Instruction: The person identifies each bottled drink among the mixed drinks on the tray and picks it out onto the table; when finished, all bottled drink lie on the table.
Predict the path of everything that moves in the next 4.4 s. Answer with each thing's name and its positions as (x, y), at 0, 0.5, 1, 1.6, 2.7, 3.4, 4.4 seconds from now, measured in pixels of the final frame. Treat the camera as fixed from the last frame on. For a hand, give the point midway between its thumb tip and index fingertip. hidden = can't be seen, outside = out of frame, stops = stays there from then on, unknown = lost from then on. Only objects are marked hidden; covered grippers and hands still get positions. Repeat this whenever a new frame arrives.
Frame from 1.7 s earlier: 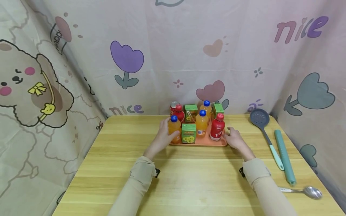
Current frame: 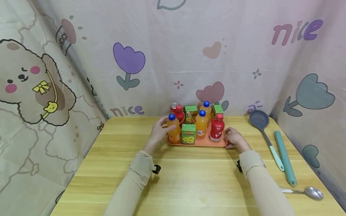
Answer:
orange soda bottle with blue cap: (174, 128) (168, 125) (156, 123) (138, 117) (122, 117) stops
left hand: (170, 121) (161, 116) (147, 114) (131, 108) (113, 109) (112, 109) (163, 105)

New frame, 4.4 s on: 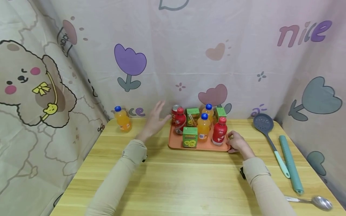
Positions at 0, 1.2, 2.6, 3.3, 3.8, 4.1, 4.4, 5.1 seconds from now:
red and white bottle with red cap: (181, 121) (180, 121) (176, 119) (170, 121) (161, 124) (154, 123) (147, 121) (138, 117)
left hand: (165, 107) (179, 119) (172, 114) (164, 115) (153, 116) (146, 116) (138, 114) (132, 112)

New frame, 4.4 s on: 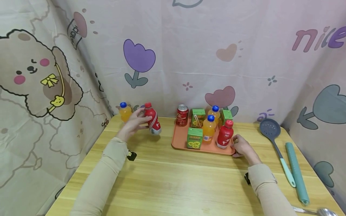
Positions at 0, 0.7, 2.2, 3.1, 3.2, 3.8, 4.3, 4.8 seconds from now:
red and white bottle with red cap: (152, 119) (144, 114) (146, 115) stops
left hand: (144, 112) (137, 109) (136, 108) (185, 103) (189, 104) (206, 120) (208, 123) (208, 124)

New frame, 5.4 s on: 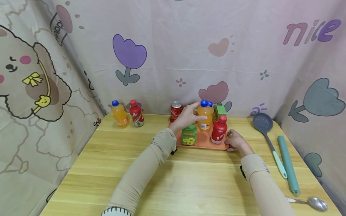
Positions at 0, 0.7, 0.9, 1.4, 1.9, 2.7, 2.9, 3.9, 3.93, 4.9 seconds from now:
orange soda bottle with blue cap: (204, 116) (203, 115) (200, 116) (178, 110) (159, 109) (151, 111) (152, 111) (153, 115) stops
left hand: (204, 110) (201, 105) (196, 105) (171, 99) (151, 99) (145, 104) (146, 104) (149, 108) (149, 108) (146, 105)

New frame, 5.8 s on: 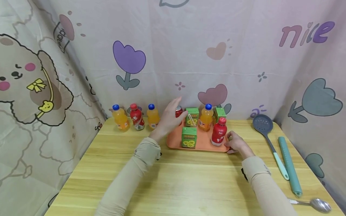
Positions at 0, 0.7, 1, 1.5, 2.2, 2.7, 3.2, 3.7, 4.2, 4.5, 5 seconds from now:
red and white bottle with red cap: (219, 132) (219, 132) (219, 132) (220, 132) (221, 132) (220, 133) (222, 132) (220, 128) (211, 127) (204, 128) (180, 124)
left hand: (182, 104) (207, 118) (213, 125) (217, 128) (219, 129) (220, 129) (222, 128) (218, 121) (205, 118) (197, 119) (172, 115)

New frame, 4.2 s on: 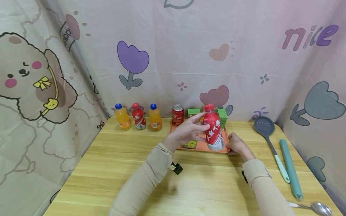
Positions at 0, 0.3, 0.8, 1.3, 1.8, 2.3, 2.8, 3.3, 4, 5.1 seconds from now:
red and white bottle with red cap: (212, 128) (205, 129) (181, 124) (161, 124) (144, 123) (130, 124) (125, 126) stops
left hand: (207, 118) (198, 120) (174, 115) (151, 117) (135, 119) (123, 120) (117, 123) (117, 124) (115, 124) (164, 114)

